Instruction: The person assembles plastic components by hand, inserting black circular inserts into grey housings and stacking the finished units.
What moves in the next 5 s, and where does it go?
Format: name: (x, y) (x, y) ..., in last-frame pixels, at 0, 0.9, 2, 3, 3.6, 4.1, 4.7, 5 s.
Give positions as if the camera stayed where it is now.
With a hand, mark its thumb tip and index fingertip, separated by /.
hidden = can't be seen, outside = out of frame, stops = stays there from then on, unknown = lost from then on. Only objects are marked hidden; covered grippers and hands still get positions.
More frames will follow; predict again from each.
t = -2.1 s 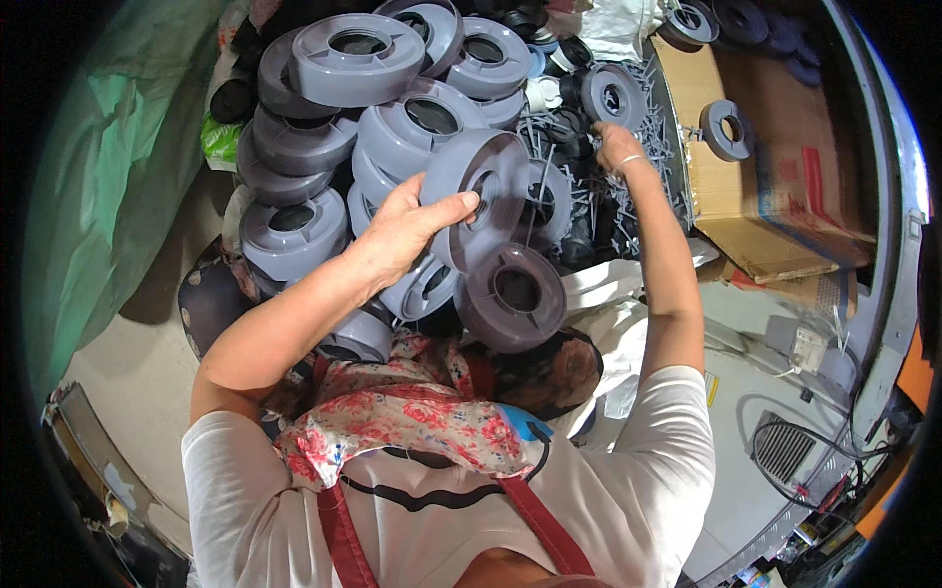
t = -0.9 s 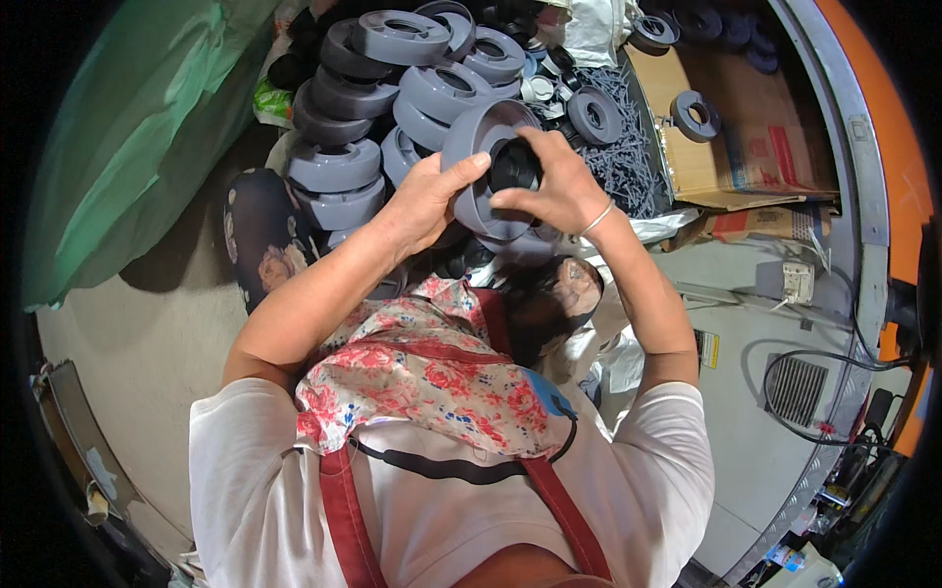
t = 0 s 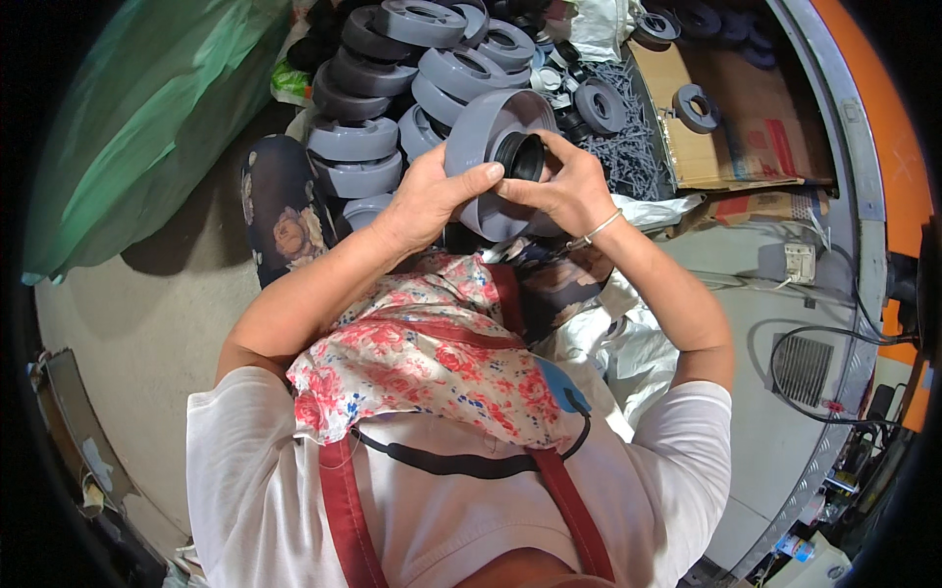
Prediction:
grey plastic housing: (497, 159) (470, 153) (532, 185) (474, 48) (499, 48) (529, 65) (568, 87) (625, 103)
black circular insert: (521, 156) (489, 167) (533, 179) (488, 41) hidden hidden hidden hidden
grey plastic housing: (539, 203) (539, 203) hidden (519, 30) (527, 29) (552, 46) (592, 76) (660, 113)
stack of grey housings: (456, 88) (456, 88) (456, 88) (456, 88) (475, 74) (504, 85) (529, 101) (564, 86)
left hand: (501, 173)/(503, 152) (478, 205)/(468, 164) (493, 172)/(507, 182) (465, 61)/(436, 62) (453, 120)/(411, 115) (446, 113)/(434, 113) (463, 111)/(442, 119) (480, 77)/(447, 50)
right hand: (506, 192)/(525, 138) (490, 205)/(500, 167) (551, 183)/(554, 184) (511, 59)/(544, 39) (536, 52)/(547, 23) (556, 68)/(565, 42) (591, 98)/(605, 79) (634, 139)/(669, 129)

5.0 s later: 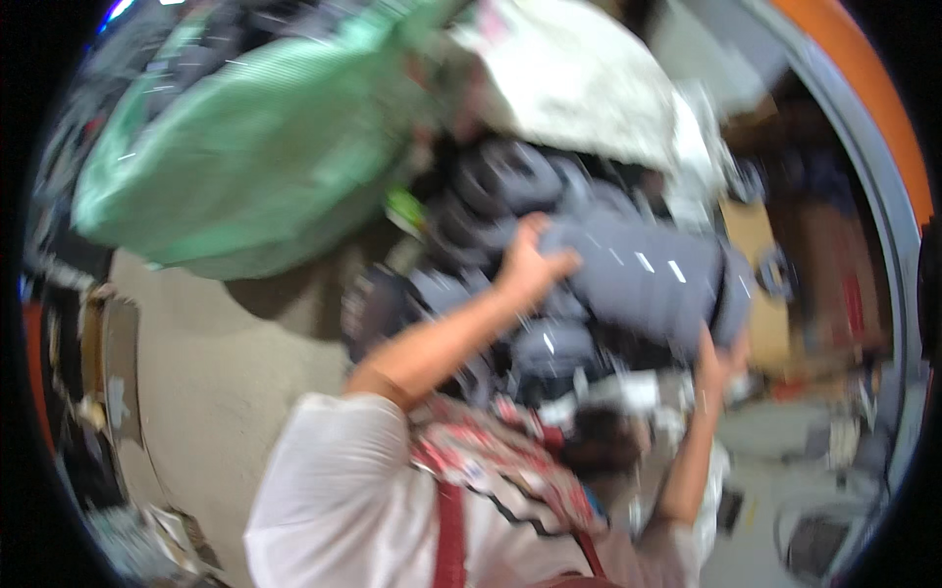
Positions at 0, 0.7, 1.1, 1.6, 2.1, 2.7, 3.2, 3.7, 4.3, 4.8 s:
stack of grey housings: (645, 276) (187, 44) hidden hidden hidden hidden hidden hidden hidden hidden
stack of grey housings: (483, 203) (483, 203) (483, 203) (493, 206) (505, 211) (562, 147) hidden hidden hidden hidden
grey plastic housing: (552, 347) (552, 347) (552, 347) (552, 301) (563, 156) (700, 173) hidden hidden hidden hidden
pair of stacked grey housings: (442, 298) (442, 298) (442, 298) (442, 298) (442, 298) (442, 298) (442, 298) (453, 302) (463, 301) (487, 379)
pair of stacked grey housings: (605, 228) (605, 228) (605, 228) (605, 228) (605, 228) (605, 228) (605, 228) (607, 227) (608, 233) (596, 298)
left hand: (573, 257)/(549, 221) (189, 124)/(156, 73) (392, 233)/(391, 168) (450, 208)/(451, 225) (453, 203)/(449, 219) (449, 117)/(442, 100) unknown
right hand: (701, 327)/(736, 315) (428, 7)/(462, 1) (575, 289)/(606, 276) (580, 297)/(578, 299) (585, 163)/(587, 170) (723, 231)/(736, 194) outside (639, 214)/(642, 236) (630, 224)/(630, 242) (645, 309)/(620, 294)

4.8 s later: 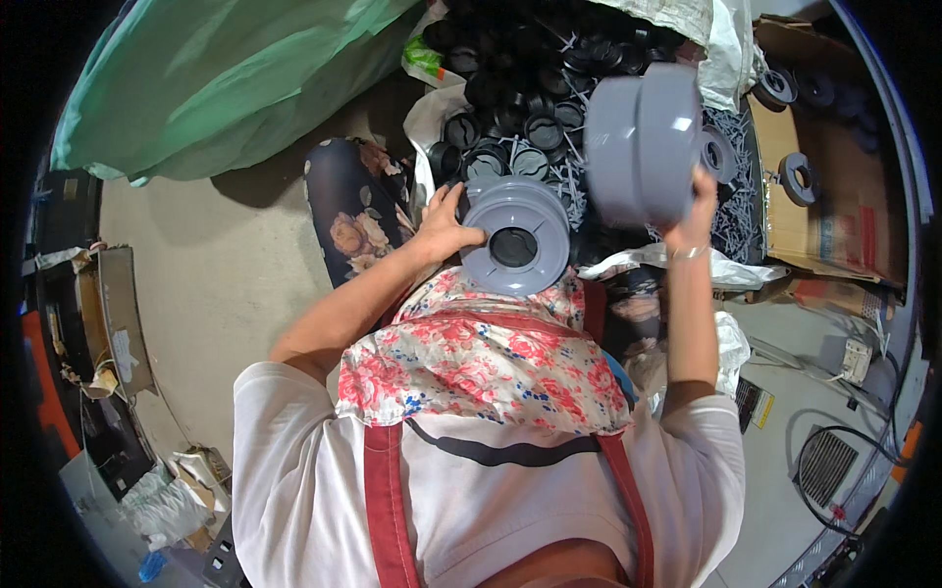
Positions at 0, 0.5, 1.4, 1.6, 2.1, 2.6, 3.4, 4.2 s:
pair of stacked grey housings: (643, 144) (582, 232) hidden hidden hidden hidden hidden hidden
large green woven sack: (221, 81) (221, 81) (221, 81) (226, 49) (240, 51) (188, 34) (249, 26) (289, 64)
grey plastic housing: hidden hidden hidden hidden hidden (703, 104) (703, 104) (666, 128)
left hand: (482, 237)/(455, 183) (500, 200)/(486, 210) unknown
right hand: (692, 164)/(663, 148) (626, 246)/(610, 225) unknown

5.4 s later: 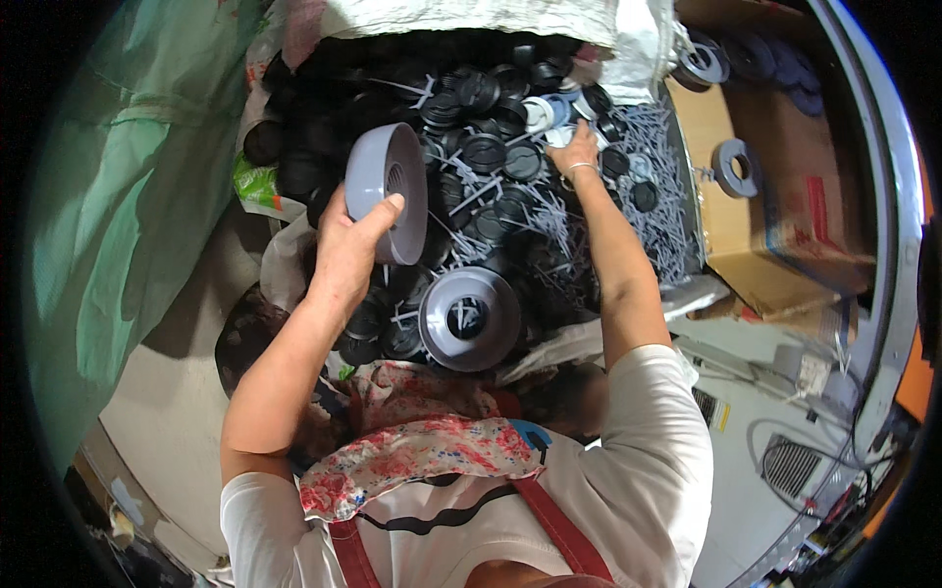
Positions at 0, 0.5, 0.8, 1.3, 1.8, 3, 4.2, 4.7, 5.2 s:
grey plastic housing: (387, 193) (386, 193) (400, 208) (428, 301) (391, 299) (298, 228) (298, 228) (298, 228) (351, 191)
grey plastic housing: (469, 319) (469, 319) (469, 319) (469, 319) (469, 319) (415, 192) (446, 209) (404, 189) (425, 198)
white circular insert: (561, 138) (536, 207) (510, 255) (455, 290) (447, 266) (305, 222) (305, 222) (305, 222) (355, 196)
white circular insert: hidden (479, 210) (479, 210) hidden hidden (490, 193) (421, 245) (387, 202) (428, 209)
white circular insert: hidden hidden hidden hidden hidden hidden hidden (537, 215) (516, 231)
left hand: (398, 195)/(391, 175) (401, 197)/(390, 170) (419, 223)/(393, 191) (420, 273)/(441, 262) (409, 296)/(433, 252) (400, 216)/(389, 200) (398, 279)/(424, 237) (388, 251)/(358, 184) (364, 193)/(307, 175)
right hand: (548, 150)/(579, 122) (537, 223)/(536, 190) (514, 272)/(531, 243) (457, 315)/(473, 235) (450, 304)/(467, 273) (481, 212)/(495, 165) (439, 262)/(455, 261) (528, 214)/(559, 193) (435, 238)/(464, 193)

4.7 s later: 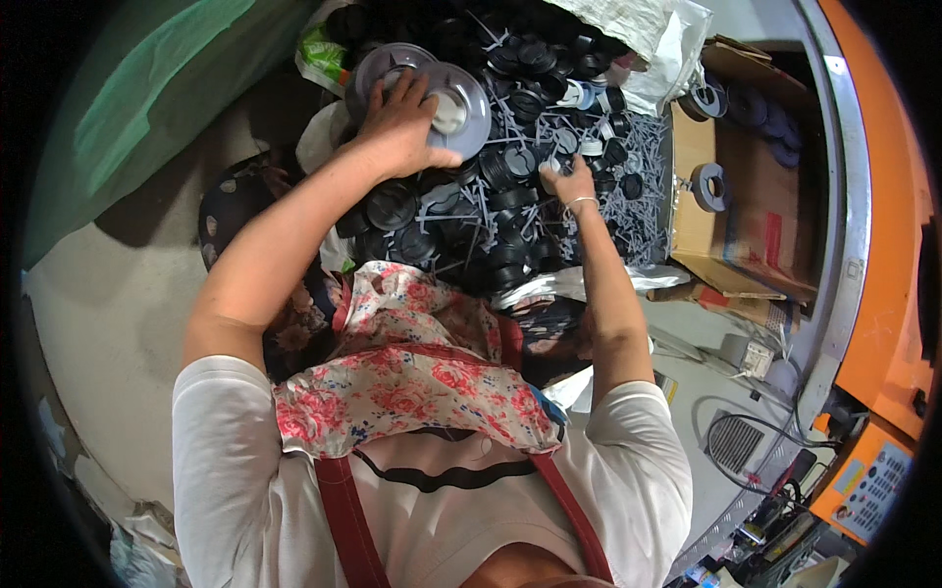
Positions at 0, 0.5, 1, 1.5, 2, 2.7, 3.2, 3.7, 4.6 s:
grey plastic housing: (390, 81) (426, 87) (795, 340) hidden hidden hidden hidden hidden hidden
grey plastic housing: (446, 113) (452, 134) (669, 214) hidden hidden hidden hidden hidden hidden
white circular insert: (395, 82) (424, 94) hidden hidden hidden hidden hidden hidden hidden
white circular insert: (446, 112) (466, 139) hidden hidden hidden hidden hidden hidden hidden
grey plastic housing: (704, 97) (704, 97) (704, 97) (704, 97) (704, 97) (704, 97) (704, 97) (676, 135) hidden
left hand: (437, 151)/(432, 85) (422, 99)/(365, 69) (650, 294)/(740, 201) (121, 261)/(84, 181) (274, 183)/(298, 149) outside outside outside outside
right hand: (543, 169)/(569, 161) (469, 160)/(498, 133) (607, 206)/(637, 157) (368, 323)/(361, 317) (538, 326)/(545, 317) (674, 135)/(675, 134) (719, 101)/(740, 100) (697, 154)/(711, 161) (724, 111)/(738, 117)

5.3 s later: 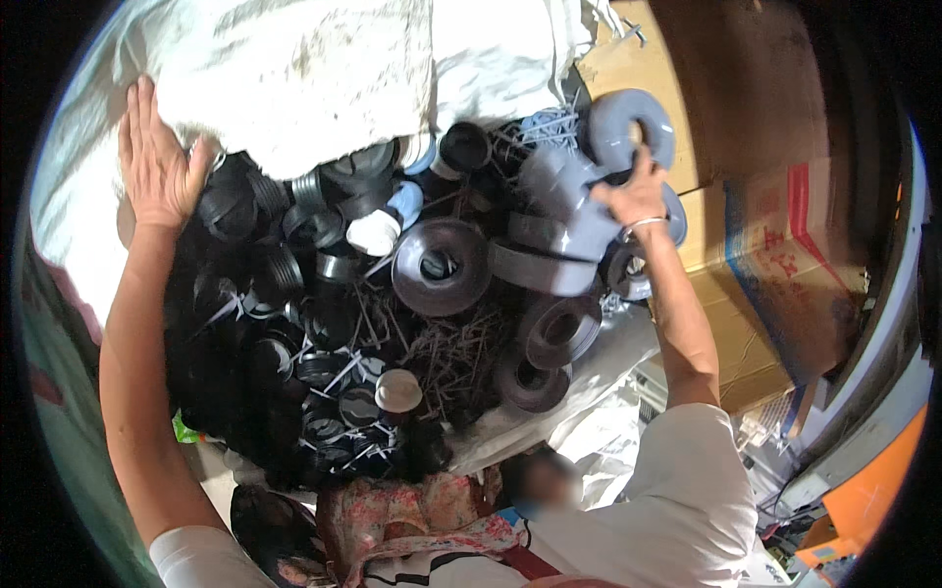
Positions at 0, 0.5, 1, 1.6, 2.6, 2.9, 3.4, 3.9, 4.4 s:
grey plastic ring: (630, 270) (630, 270) (630, 270) (638, 280) (810, 312) hidden hidden hidden hidden
grey plastic housing: (630, 132) (457, 346) (367, 487) (348, 483) (291, 499) (199, 524) (208, 512) (228, 480) (288, 535)
grey plastic housing: hidden (489, 250) (421, 434) stops
grey plastic housing: (440, 266) (440, 266) (440, 266) (440, 266) (440, 266) (285, 428) (363, 412) hidden hidden
black circular insert: hidden hidden hidden hidden hidden hidden hidden (244, 372) (295, 514)
left hand: (200, 128)/(149, 78) (225, 177)/(178, 127) (360, 500)/(320, 454) (322, 487)/(325, 476) (324, 514)/(289, 491) (228, 533)/(215, 509) (226, 527)/(221, 500) (236, 492)/(233, 469) (274, 542)/(283, 527)
right hand: (599, 191)/(644, 147) (462, 344)/(470, 291) (390, 480)/(388, 452) (577, 280)/(624, 241) (422, 345)/(469, 284) (283, 469)/(263, 454) (294, 405)/(294, 361) (257, 395)/(233, 347) (317, 519)/(269, 508)

